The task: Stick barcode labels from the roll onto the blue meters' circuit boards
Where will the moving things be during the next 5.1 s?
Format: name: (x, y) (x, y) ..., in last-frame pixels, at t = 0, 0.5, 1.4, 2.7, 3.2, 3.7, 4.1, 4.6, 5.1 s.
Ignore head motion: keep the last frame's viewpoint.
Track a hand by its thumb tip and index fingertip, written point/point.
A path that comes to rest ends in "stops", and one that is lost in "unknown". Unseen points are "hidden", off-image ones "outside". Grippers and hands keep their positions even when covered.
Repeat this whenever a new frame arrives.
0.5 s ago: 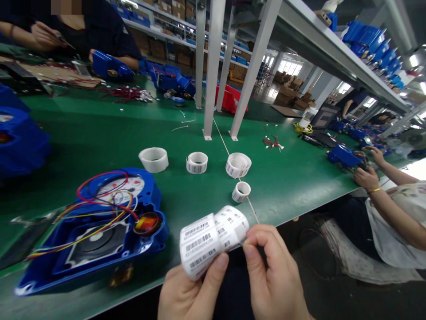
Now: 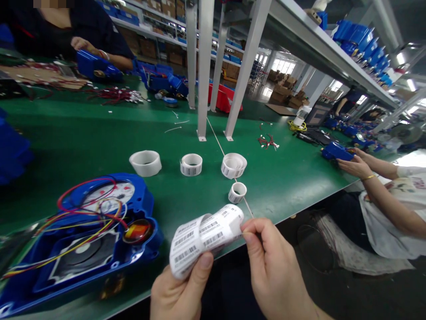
large barcode label roll: (205, 238) (207, 226) (192, 212) stops
green circuit board: (13, 249) (13, 249) (13, 249) (51, 210) (121, 217) (123, 225) (111, 227) (115, 225) (125, 180)
white barcode sticker: (234, 228) (261, 215) hidden (139, 198) (98, 284) (81, 291) (80, 289) (82, 293) outside
left hand: (210, 253)/(211, 235) (214, 234)/(208, 221) unknown
right hand: (251, 233)/(243, 237) (273, 222)/(268, 222) unknown

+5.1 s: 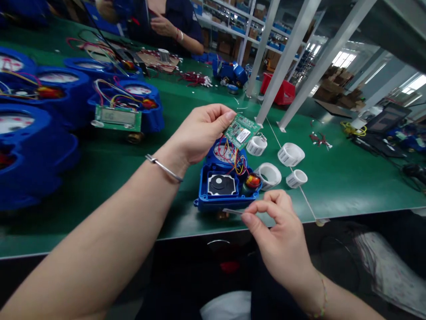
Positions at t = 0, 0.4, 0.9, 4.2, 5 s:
blue meter: (130, 105) (130, 105) (130, 105) (110, 108) (190, 159)
green circuit board: (118, 118) (118, 118) (118, 118) (95, 128) (189, 191)
white barcode sticker: (234, 211) (229, 208) (228, 204) hidden hidden
left hand: (237, 114)/(232, 123) (234, 115)/(232, 125) (239, 118)/(231, 127) (82, 124)/(78, 123) (181, 213)/(154, 169)
right hand: (246, 213)/(244, 219) (244, 208)/(241, 215) (242, 206)/(240, 211) unknown

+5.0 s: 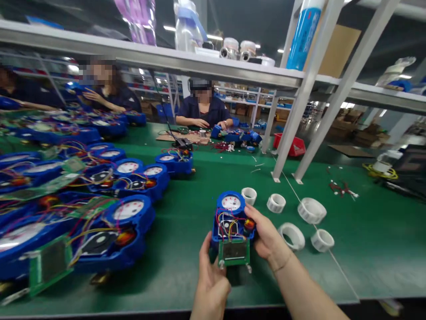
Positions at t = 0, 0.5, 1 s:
blue meter: (232, 220) (257, 227) (251, 227)
green circuit board: (234, 252) (260, 263) (254, 261)
left hand: (232, 274)/(211, 232) (255, 287)/(231, 241) (250, 283)/(228, 245)
right hand: (241, 206)/(238, 201) (289, 275)/(294, 243) (274, 277)/(284, 253)

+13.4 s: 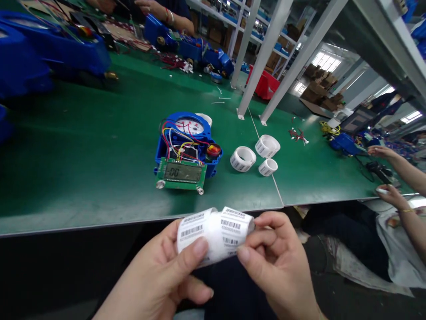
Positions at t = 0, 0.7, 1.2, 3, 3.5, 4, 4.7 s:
barcode label roll: (213, 235) (199, 233) (199, 234) hidden (84, 159) (90, 149) (84, 141)
green circuit board: (182, 173) (182, 173) (182, 173) (182, 173) (182, 173) (175, 180) (205, 145)
white barcode sticker: hidden (222, 232) (222, 231) (250, 266) (244, 200) (211, 169) (238, 125)
right hand: (235, 250)/(253, 230) (237, 245)/(228, 239) (235, 247)/(228, 247) (276, 276)/(318, 306) (245, 224)/(285, 213) (202, 197)/(199, 214) (214, 155)/(276, 139)

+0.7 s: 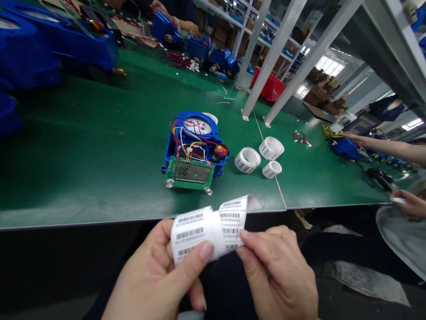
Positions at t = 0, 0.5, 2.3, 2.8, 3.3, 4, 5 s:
barcode label roll: (208, 233) (207, 234) hidden (93, 154) (100, 144) (94, 135) (94, 135)
green circuit board: (190, 172) (190, 172) (190, 172) (190, 172) (183, 179) (213, 145) (226, 150)
white barcode sticker: (230, 233) (231, 232) (265, 268) (255, 202) (222, 169) (249, 126) (215, 173)
right hand: (247, 246)/(237, 240) (244, 249)/(238, 248) (291, 280)/(340, 312) (255, 225)/(298, 216) (210, 197)/(213, 214) (225, 155)/(286, 142) (223, 169)/(248, 153)

